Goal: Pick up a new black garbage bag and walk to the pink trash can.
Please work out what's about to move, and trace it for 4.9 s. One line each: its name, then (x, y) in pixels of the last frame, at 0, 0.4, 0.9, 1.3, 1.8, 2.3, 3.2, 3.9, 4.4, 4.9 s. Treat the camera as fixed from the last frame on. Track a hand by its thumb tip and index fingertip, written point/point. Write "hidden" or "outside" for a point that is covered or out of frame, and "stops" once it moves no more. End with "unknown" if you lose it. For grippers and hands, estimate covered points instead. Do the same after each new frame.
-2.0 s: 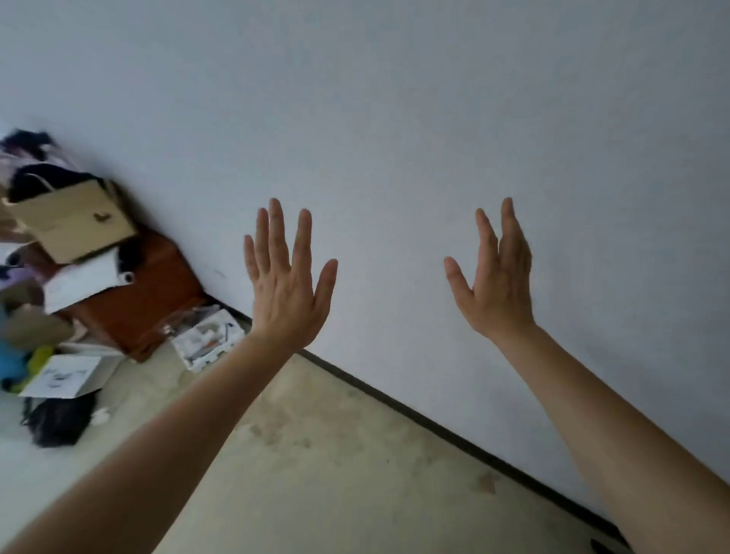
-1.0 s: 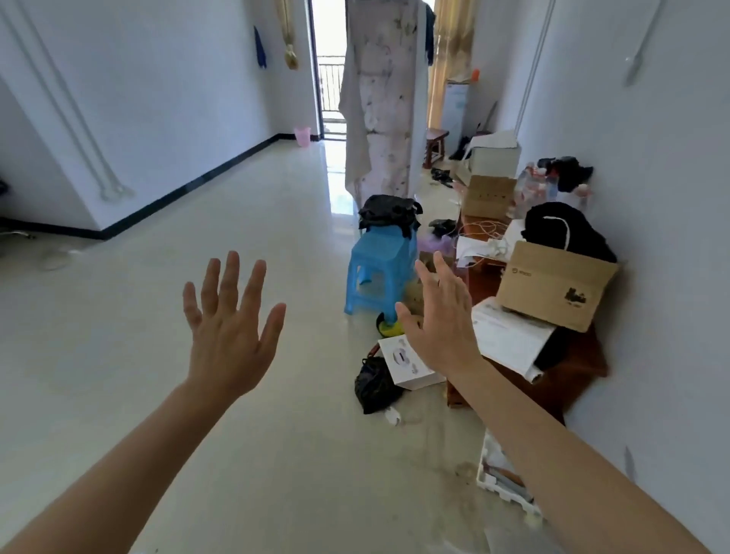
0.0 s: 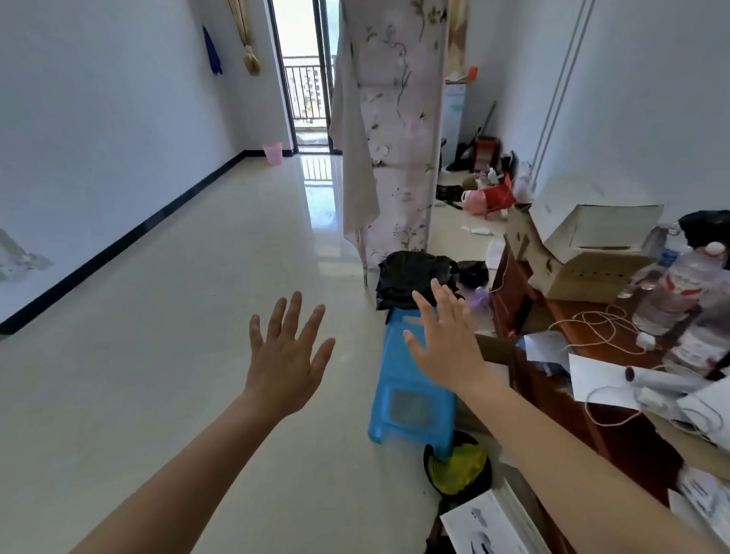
new black garbage bag: (415, 276) (415, 276) (415, 276) (415, 276) (409, 277) (400, 257) (259, 189) (265, 157) (257, 138) (271, 128)
left hand: (327, 341)/(317, 311) (268, 240)/(264, 228) (351, 221)/(353, 205) (379, 241)/(386, 235) (381, 286)/(385, 287) (371, 238)/(373, 239) (233, 169)/(235, 170) (242, 123)/(242, 126) (237, 114)/(236, 119) (260, 104)/(256, 104)
right hand: (408, 334)/(418, 294) (343, 251)/(350, 232) (392, 242)/(402, 237) (410, 262)/(425, 263) (422, 281)/(431, 285) (402, 271)/(409, 280) (284, 157)/(281, 165) (295, 137)/(293, 137) (276, 122)/(276, 119) (286, 106)/(284, 108)

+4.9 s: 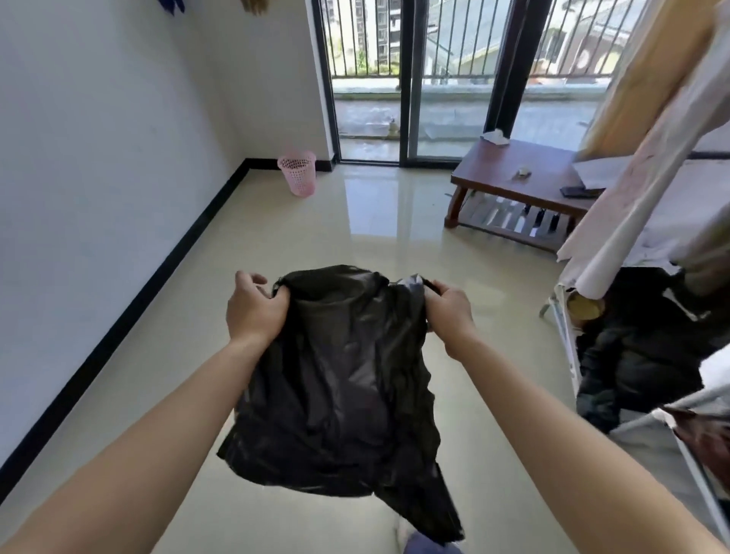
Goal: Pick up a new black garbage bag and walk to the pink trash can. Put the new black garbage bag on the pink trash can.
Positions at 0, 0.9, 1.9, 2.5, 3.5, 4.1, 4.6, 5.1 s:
new black garbage bag: (339, 386) (320, 143) (274, 83) (285, 91) (316, 135) (292, 136) (290, 144) (297, 170)
left hand: (285, 284)/(264, 281) (301, 134)/(301, 137) (269, 74)/(271, 77) (275, 81)/(277, 71) (300, 139)/(300, 144) (271, 132)/(271, 136) (274, 143)/(275, 148) (278, 163)/(277, 166)
right hand: (414, 283)/(407, 293) (336, 90)/(334, 98) (302, 71)/(294, 60) (307, 69)/(310, 72) (323, 118)/(319, 119) unknown

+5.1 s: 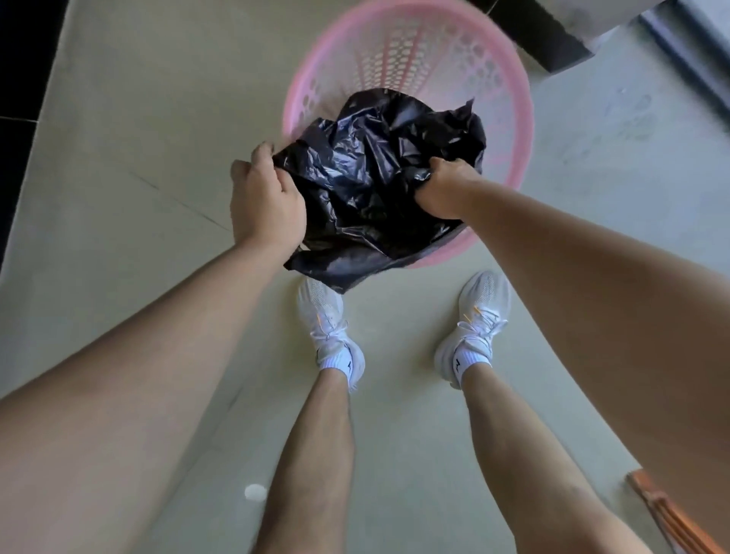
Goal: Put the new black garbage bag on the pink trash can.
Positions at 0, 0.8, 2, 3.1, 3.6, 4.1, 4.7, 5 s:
new black garbage bag: (374, 183) (430, 238) (427, 163) (441, 144) (460, 135) (466, 133) (482, 115) (475, 117)
left hand: (267, 169)/(267, 143) (361, 130)/(328, 128) (421, 89)/(416, 72) (409, 89)/(369, 73) (386, 18)/(389, 16) (336, 46)/(342, 72) (384, 126)/(356, 111) (345, 155)/(363, 164)
right hand: (420, 180)/(432, 169) (533, 264)/(527, 203) (504, 101)/(510, 86) (527, 141)/(588, 80) (608, 48)/(611, 53) (585, 93)/(582, 87) (561, 162)/(582, 182) (543, 205)/(516, 199)

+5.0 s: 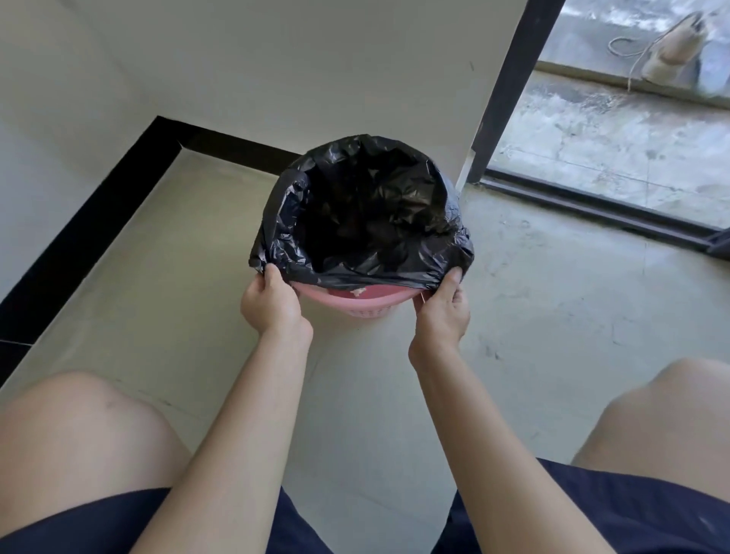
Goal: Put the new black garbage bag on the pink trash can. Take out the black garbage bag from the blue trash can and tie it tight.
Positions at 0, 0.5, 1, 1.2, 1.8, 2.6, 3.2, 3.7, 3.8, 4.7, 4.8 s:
left hand: (274, 269)/(286, 268) (293, 304)/(294, 296) (287, 213)/(276, 173) (276, 241)/(278, 192) (277, 227)/(283, 226) (280, 211)/(288, 239) (297, 209)/(261, 181) outside unknown
right hand: (455, 268)/(433, 274) (430, 291)/(430, 277) (437, 201)/(462, 180) (443, 216)/(450, 175) (435, 189)/(449, 198) (435, 227)/(445, 228) (411, 195)/(454, 163) outside unknown

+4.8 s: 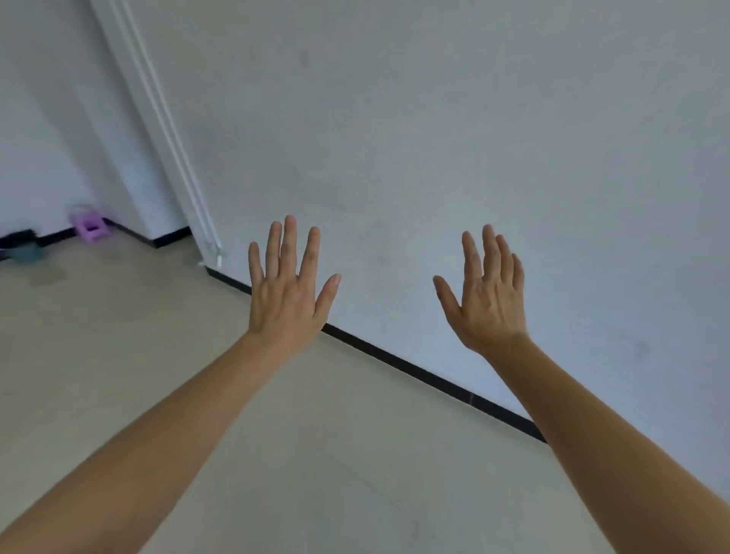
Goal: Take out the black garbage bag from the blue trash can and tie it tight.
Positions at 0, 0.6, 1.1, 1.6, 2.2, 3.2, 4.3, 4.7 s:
left hand: (333, 275)/(309, 235) outside outside outside outside outside outside outside
right hand: (440, 278)/(470, 239) outside outside outside outside outside outside outside

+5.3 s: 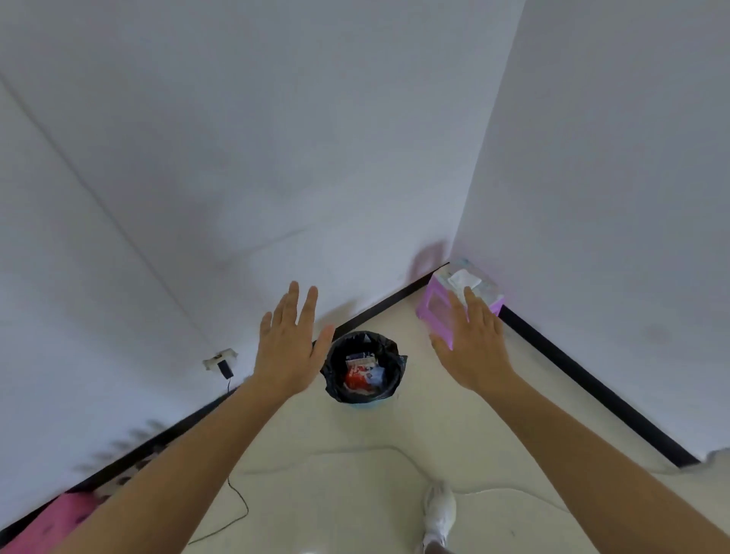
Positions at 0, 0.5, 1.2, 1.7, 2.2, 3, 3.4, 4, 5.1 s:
black garbage bag with trash: (364, 368) (364, 368) (363, 365) (364, 347) (371, 352) (369, 348) (371, 343) (370, 350) (368, 354)
left hand: (331, 323)/(311, 287) (362, 338)/(343, 327) (328, 359)/(328, 369) (331, 343)/(325, 344) (363, 336)/(363, 329) (358, 332)/(348, 325) (360, 338)/(337, 324) (330, 320)/(337, 330) (348, 330)/(343, 325)
right hand: (435, 333)/(455, 294) (422, 342)/(432, 322) (391, 355)/(398, 358) (396, 337)/(407, 342) (399, 351)/(404, 354) (395, 319)/(394, 328) (382, 331)/(392, 314) (374, 311)/(376, 313) (378, 334)/(381, 341)

